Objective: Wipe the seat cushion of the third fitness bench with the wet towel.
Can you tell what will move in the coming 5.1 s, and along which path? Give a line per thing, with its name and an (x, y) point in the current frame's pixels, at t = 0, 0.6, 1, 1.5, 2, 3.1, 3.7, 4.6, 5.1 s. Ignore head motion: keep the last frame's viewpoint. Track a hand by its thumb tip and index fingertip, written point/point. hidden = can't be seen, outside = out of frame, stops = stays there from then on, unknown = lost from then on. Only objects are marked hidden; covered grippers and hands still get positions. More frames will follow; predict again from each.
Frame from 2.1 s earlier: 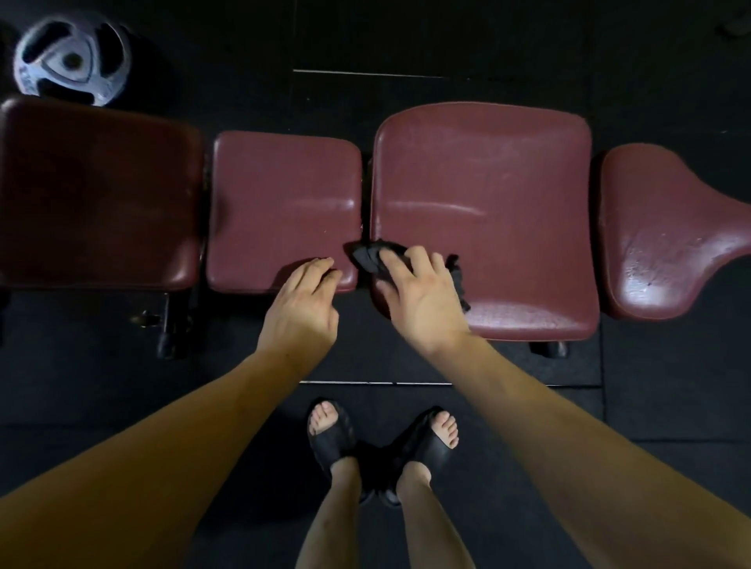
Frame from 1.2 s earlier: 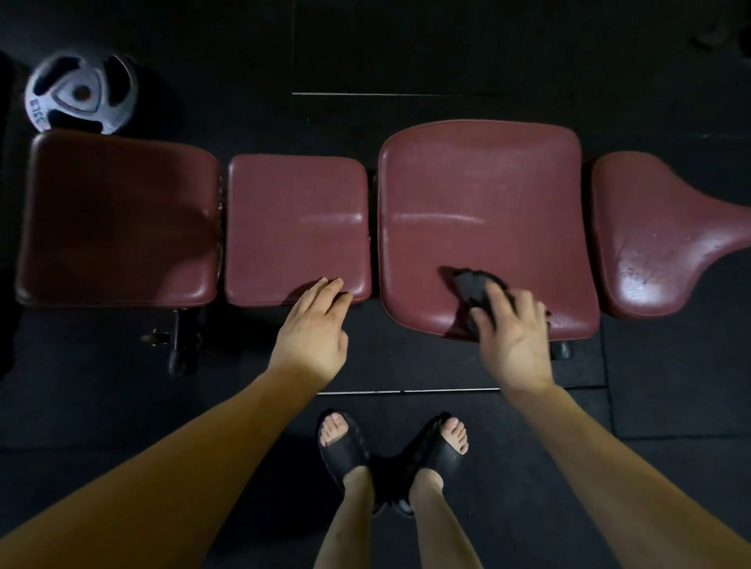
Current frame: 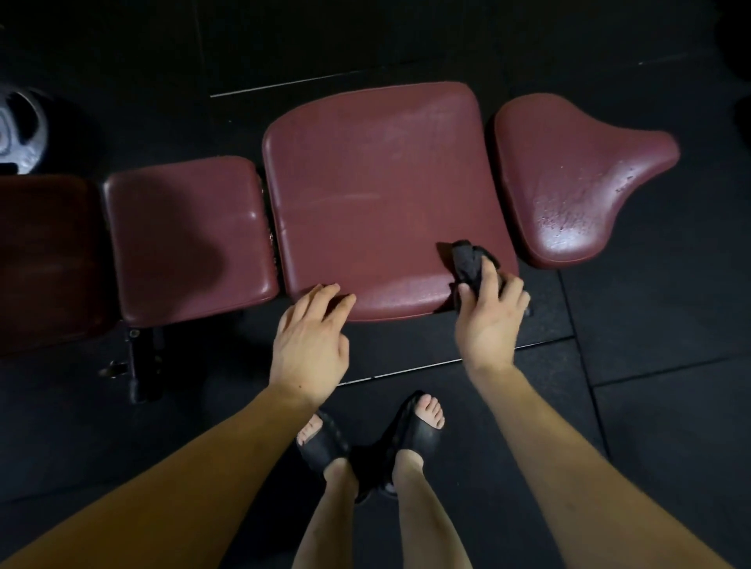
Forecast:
dark gray towel: (476, 270) (515, 266) (452, 253) (373, 253) (477, 251) (525, 151) (514, 123) (559, 237) (555, 201)
left hand: (335, 335)/(348, 295) (340, 337)/(348, 295) (336, 338)/(347, 294) (340, 338)/(348, 296) (410, 305)/(409, 265) (481, 208)/(469, 178) stops
right hand: (469, 284)/(490, 262) (510, 282)/(535, 267) (450, 267)/(464, 243) (366, 273)/(379, 239) (477, 269)/(488, 242) (535, 155)/(525, 137) (517, 126)/(506, 114) (558, 246)/(541, 234) (559, 209)/(547, 196)

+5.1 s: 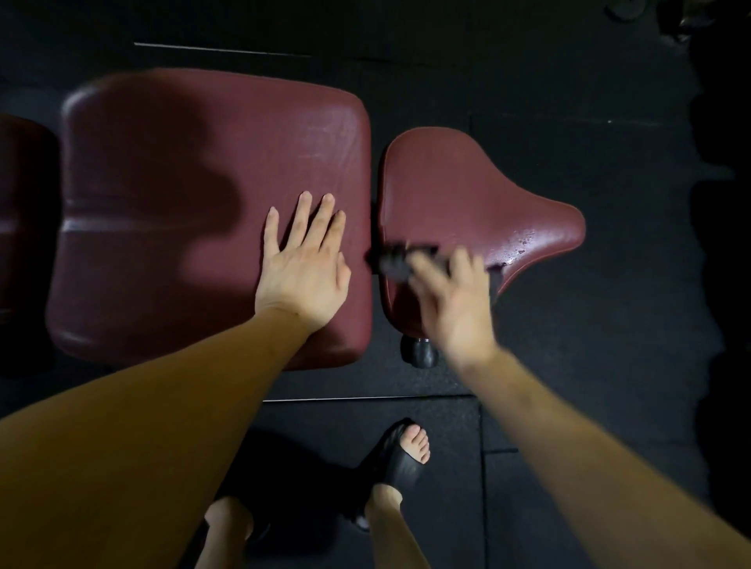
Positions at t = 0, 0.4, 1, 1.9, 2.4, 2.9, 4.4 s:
dark gray towel: (422, 263) (460, 173) (530, 195) (470, 136) (458, 114) (428, 125) (488, 164)
left hand: (336, 253)/(332, 210) (336, 254)/(333, 210) (336, 261)/(337, 214) (342, 199)/(336, 155) (338, 196)/(335, 154) (338, 200)/(336, 158) (394, 218)/(411, 183)
right hand: (424, 274)/(416, 254) (470, 167)/(473, 150) (540, 203)/(547, 191) (476, 144)/(481, 137) (446, 119)/(451, 110) (433, 128)/(433, 117) (498, 166)/(501, 153)

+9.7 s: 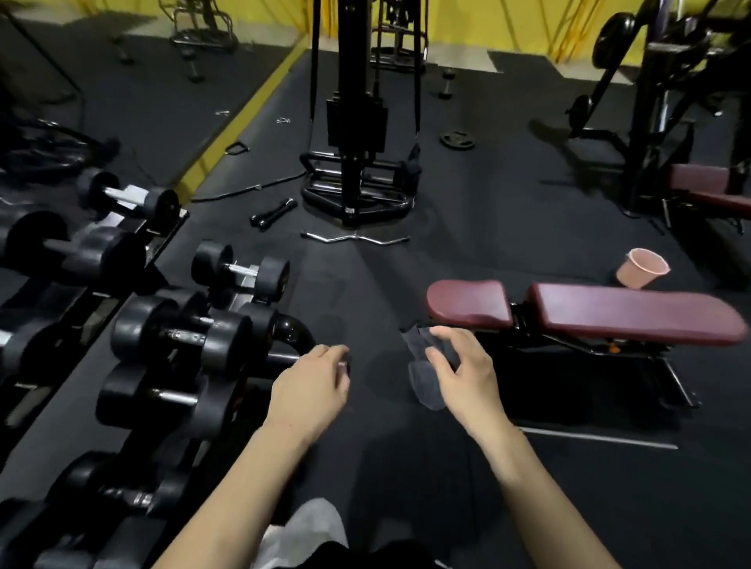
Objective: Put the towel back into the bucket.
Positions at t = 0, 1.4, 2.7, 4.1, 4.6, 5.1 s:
dark gray towel: (425, 365) (471, 105) (594, 87) (699, 159) (661, 213) (639, 233)
left hand: (344, 368)/(349, 352) (461, 109)/(462, 106) (596, 79)/(598, 78) (707, 155)/(702, 155) (652, 207)/(667, 211) (643, 232)/(645, 232)
right hand: (430, 352)/(429, 334) (479, 103)/(489, 90) (601, 93)/(602, 91) (702, 159)/(714, 170) (655, 214)/(666, 216) (641, 235)/(643, 239)

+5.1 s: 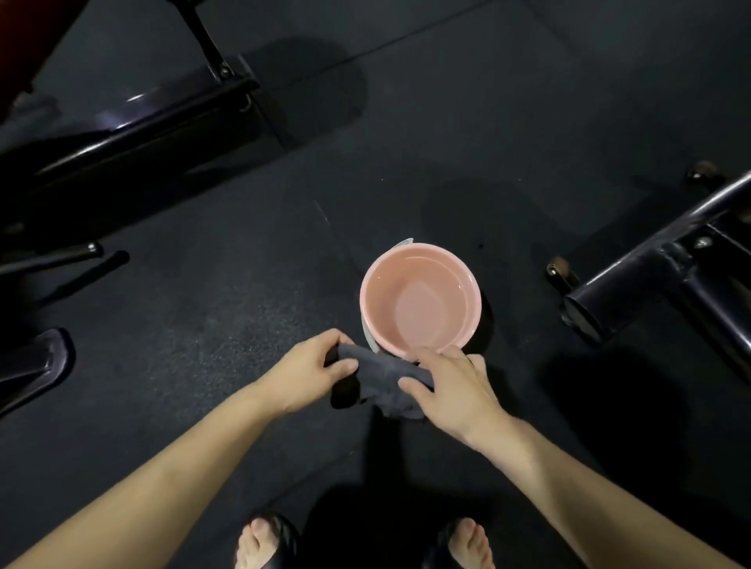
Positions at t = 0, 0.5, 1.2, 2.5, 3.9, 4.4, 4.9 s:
dark gray towel: (383, 379) (375, 337) (371, 324) (363, 321) (364, 336) (380, 325) (383, 327)
left hand: (352, 361)/(352, 357) (361, 297)/(350, 284) (351, 296)/(353, 279) (347, 329)/(358, 330) (376, 316)/(375, 305) (389, 309)/(375, 273) (384, 304)/(375, 271)
right hand: (403, 373)/(403, 356) (399, 330)/(407, 332) (377, 332)/(375, 295) (370, 335)/(354, 306) (368, 315)/(381, 323) (435, 277)/(431, 282) (433, 284)/(427, 279)

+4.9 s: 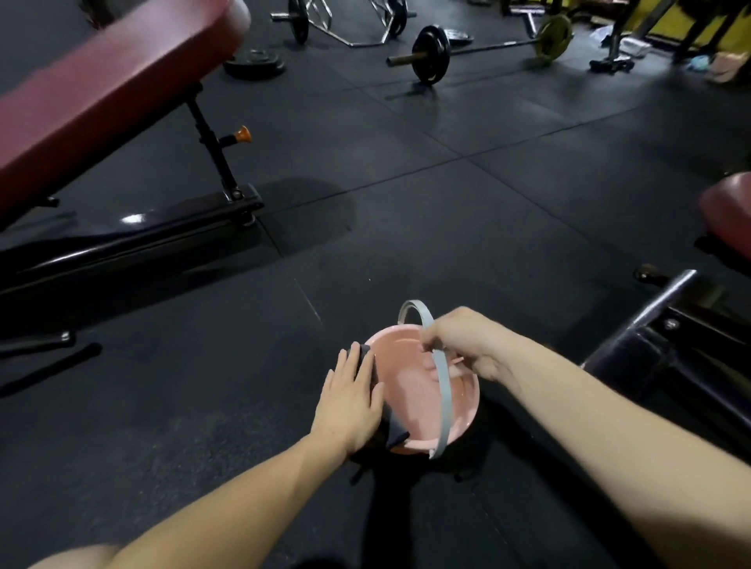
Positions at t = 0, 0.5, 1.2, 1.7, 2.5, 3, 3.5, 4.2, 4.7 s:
dark gray towel: (375, 408) (359, 393) hidden hidden outside outside outside outside outside
pink bucket with gray handle: (419, 388) (416, 381) hidden hidden outside outside outside outside outside
left hand: (376, 381)/(366, 348) (329, 359)/(319, 327) unknown
right hand: (428, 348)/(422, 346) (421, 334)/(419, 334) unknown

